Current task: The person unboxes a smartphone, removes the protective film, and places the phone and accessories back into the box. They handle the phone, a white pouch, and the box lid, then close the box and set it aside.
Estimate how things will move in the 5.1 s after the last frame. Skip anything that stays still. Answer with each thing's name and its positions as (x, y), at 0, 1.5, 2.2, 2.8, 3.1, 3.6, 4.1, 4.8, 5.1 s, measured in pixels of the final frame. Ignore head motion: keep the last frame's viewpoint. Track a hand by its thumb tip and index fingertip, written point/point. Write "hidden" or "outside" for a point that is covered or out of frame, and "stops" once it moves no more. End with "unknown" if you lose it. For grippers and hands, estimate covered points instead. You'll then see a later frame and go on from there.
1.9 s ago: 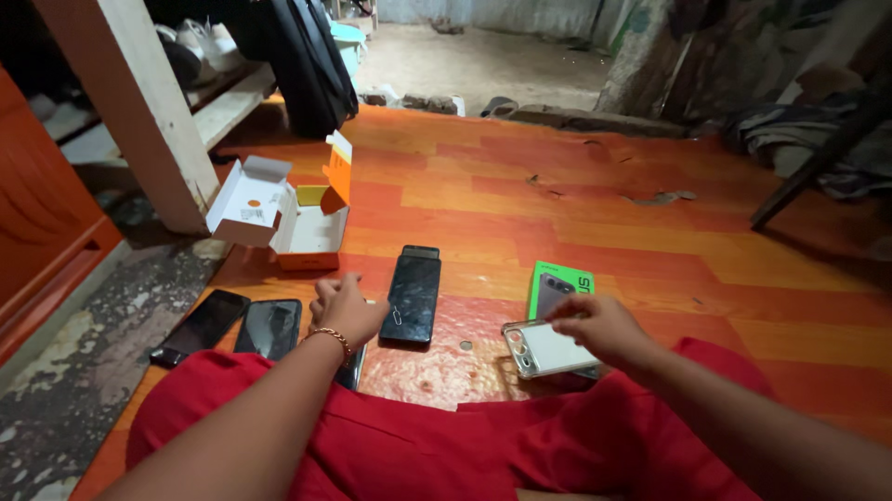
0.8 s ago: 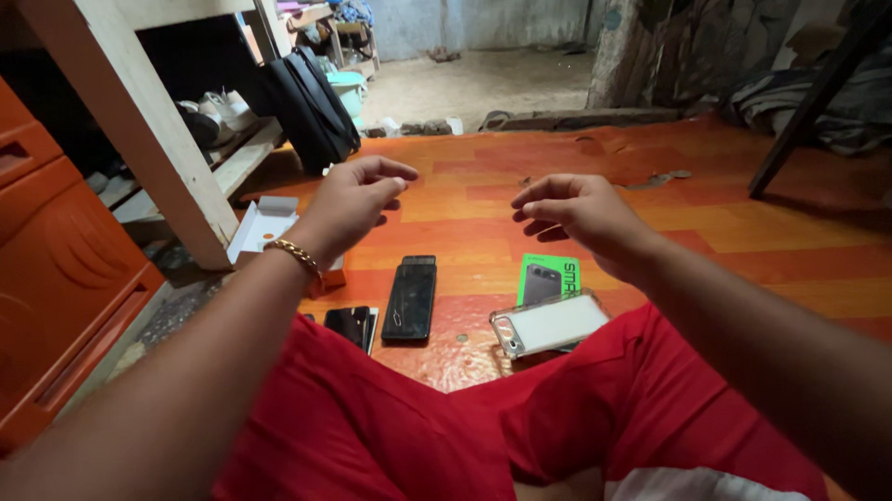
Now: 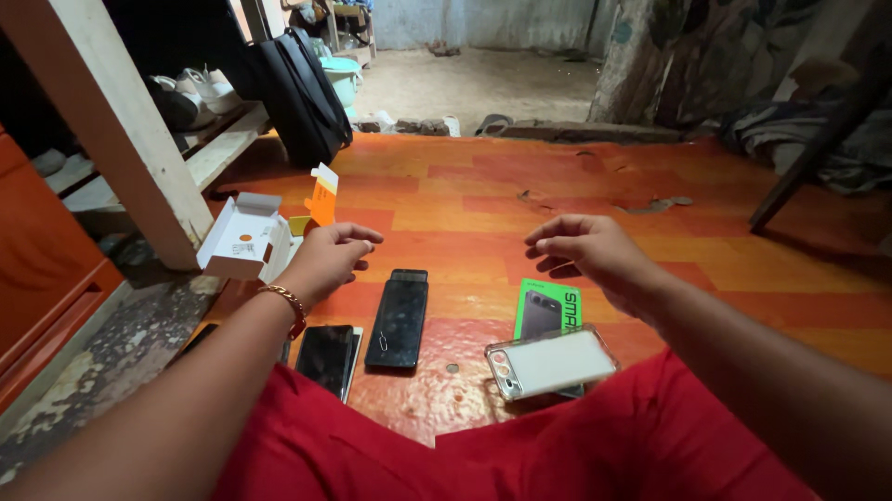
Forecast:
clear phone case with insert: (552, 363) (552, 363) (552, 363) (552, 363) (552, 363) (564, 351) (439, 295) (393, 305) (388, 305)
left hand: (367, 245)/(378, 243) (365, 319)/(366, 322) (368, 310)/(367, 312) (366, 316)/(364, 317) (388, 327)/(386, 332) (401, 334)/(400, 339) (453, 332)/(446, 290) (380, 295)/(380, 296) (377, 295)/(376, 294)
right hand: (544, 242)/(533, 244) (504, 343)/(497, 339) (512, 426)/(497, 391) (494, 380)/(486, 359) (526, 304)/(517, 302) (511, 385)/(528, 355) (418, 291)/(438, 288) (508, 372)/(586, 340) (532, 348)/(599, 316)

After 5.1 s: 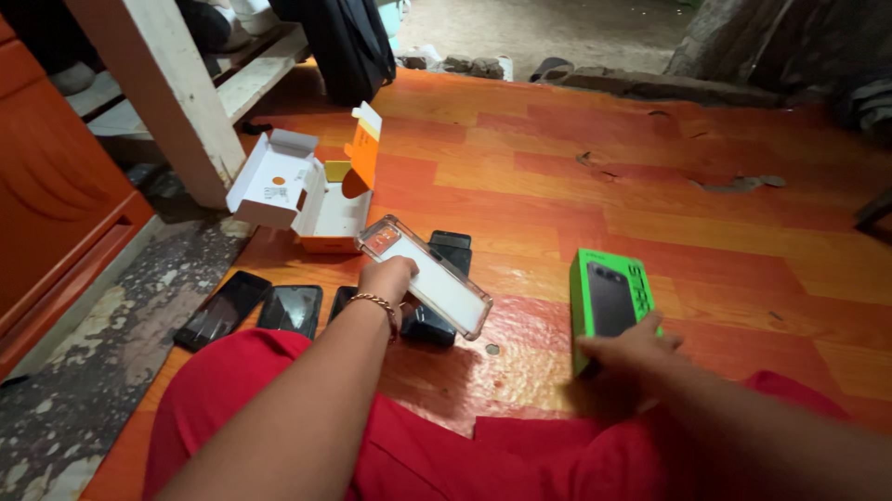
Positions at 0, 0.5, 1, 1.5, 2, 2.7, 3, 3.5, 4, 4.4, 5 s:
clear phone case with insert: (425, 277) (427, 282) (455, 301) (656, 305) (661, 296) (656, 295) (654, 296) (653, 292) (679, 279) (658, 286) (656, 290)
green smartphone box: (613, 306) (645, 298) stops
left hand: (415, 267)/(414, 265) (413, 274)/(413, 270) (435, 283)/(435, 278) (411, 270)/(414, 276) (409, 271)/(413, 277) (410, 271)/(416, 279) (411, 272)/(417, 280) (413, 272)/(419, 279) stops
right hand: (581, 342)/(662, 315) (637, 342)/(694, 310) (498, 320)/(485, 320) (696, 329)/(683, 313) (710, 331)/(694, 319) (693, 328)/(697, 311) (699, 327)/(700, 314) (654, 343)/(657, 298) (728, 318)/(733, 310) (710, 317)/(699, 323) (702, 322)/(703, 328)

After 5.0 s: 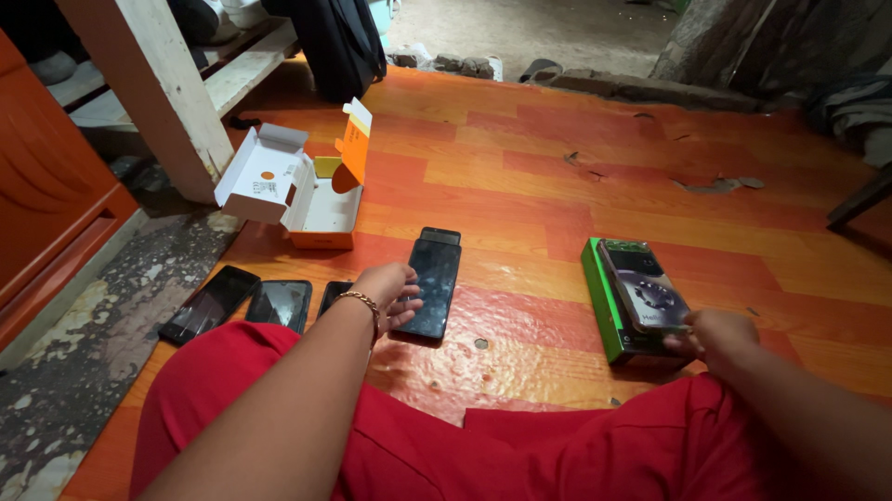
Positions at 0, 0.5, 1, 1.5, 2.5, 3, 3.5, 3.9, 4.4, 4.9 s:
left hand: (410, 270)/(415, 278) (410, 270)/(416, 278) (410, 271)/(415, 279) (414, 276)/(414, 283) (416, 300)/(407, 294) (407, 294)/(405, 291) (409, 295)/(407, 291) (418, 290)/(410, 288) (525, 295)/(523, 296) (462, 295)/(433, 271)
right hand: (689, 317)/(689, 323) (671, 323)/(705, 293) (674, 330)/(706, 304) (538, 291)/(555, 255) (534, 291)/(528, 291) (543, 297)/(537, 298) (545, 310)/(537, 311) (539, 305)/(530, 307) (537, 302)/(536, 297) (542, 305)/(544, 304)

